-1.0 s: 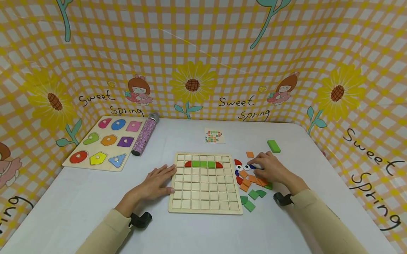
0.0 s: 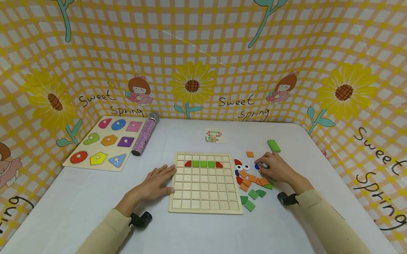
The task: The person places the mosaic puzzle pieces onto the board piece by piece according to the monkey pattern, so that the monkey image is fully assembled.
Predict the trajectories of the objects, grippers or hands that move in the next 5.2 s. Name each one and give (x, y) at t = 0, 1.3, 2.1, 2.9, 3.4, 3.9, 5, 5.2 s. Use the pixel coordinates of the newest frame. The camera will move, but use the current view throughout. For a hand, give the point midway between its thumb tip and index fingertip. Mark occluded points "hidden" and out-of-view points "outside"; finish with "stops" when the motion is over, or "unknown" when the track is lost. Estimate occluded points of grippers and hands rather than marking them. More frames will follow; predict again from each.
blue semicircle piece: (257, 167) (191, 166) (181, 170) stops
right hand: (267, 167) (203, 167) (193, 170) (194, 169) (214, 165) (249, 157) (261, 156) (261, 156)

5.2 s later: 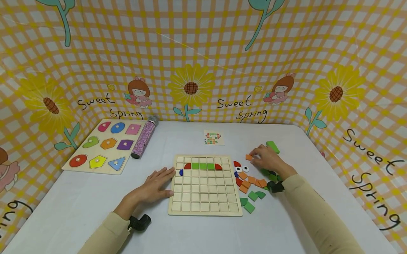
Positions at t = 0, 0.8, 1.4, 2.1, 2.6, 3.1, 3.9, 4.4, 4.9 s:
orange square piece: (249, 157) (234, 161) (202, 170) (187, 172) stops
right hand: (260, 158) (245, 160) (214, 169) (200, 171) (200, 171) (203, 170) (248, 166) (258, 169) (256, 169)

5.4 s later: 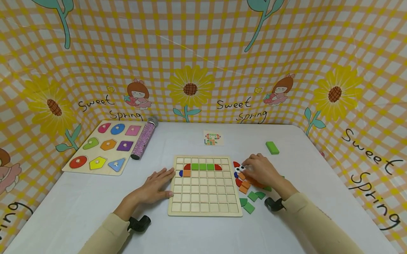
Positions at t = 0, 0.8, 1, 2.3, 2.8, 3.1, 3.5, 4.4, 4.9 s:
round eye piece: (242, 167) (201, 170) (197, 171) stops
right hand: (252, 169) (212, 170) (208, 172) (211, 171) (236, 166) (242, 167) (245, 168) (247, 169) (248, 169)

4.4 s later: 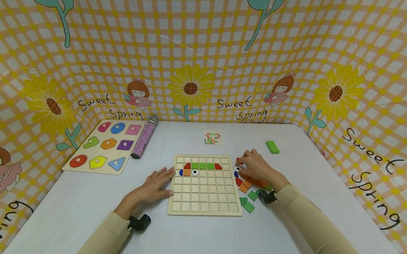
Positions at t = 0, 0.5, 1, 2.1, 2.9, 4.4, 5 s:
round eye piece: (237, 169) (237, 169) (228, 168) (210, 172) stops
orange square piece: (246, 184) (246, 184) hidden hidden hidden (247, 184) (238, 180)
right hand: (247, 168) (248, 169) (238, 168) (221, 172) (225, 170) (256, 183) (247, 179)

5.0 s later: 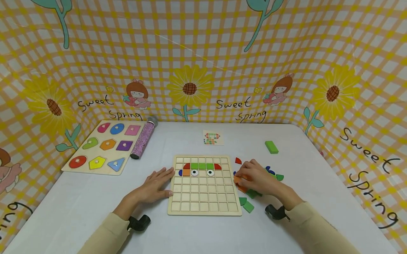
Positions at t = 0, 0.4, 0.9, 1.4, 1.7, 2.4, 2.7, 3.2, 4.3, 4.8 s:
orange square piece: (237, 180) (226, 174) (218, 172) stops
right hand: (247, 178) (235, 173) (228, 172) (228, 172) (228, 172) (230, 171) (246, 165) (275, 165) (280, 173) (279, 173)

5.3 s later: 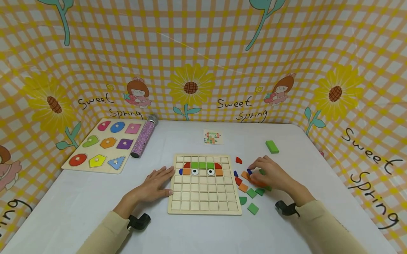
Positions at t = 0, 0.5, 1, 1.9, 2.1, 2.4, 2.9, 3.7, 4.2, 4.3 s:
blue semicircle piece: (249, 171) (228, 171) (226, 172) stops
right hand: (259, 172) (238, 172) (235, 173) (235, 172) (237, 171) (243, 169) (247, 177) (251, 178) stops

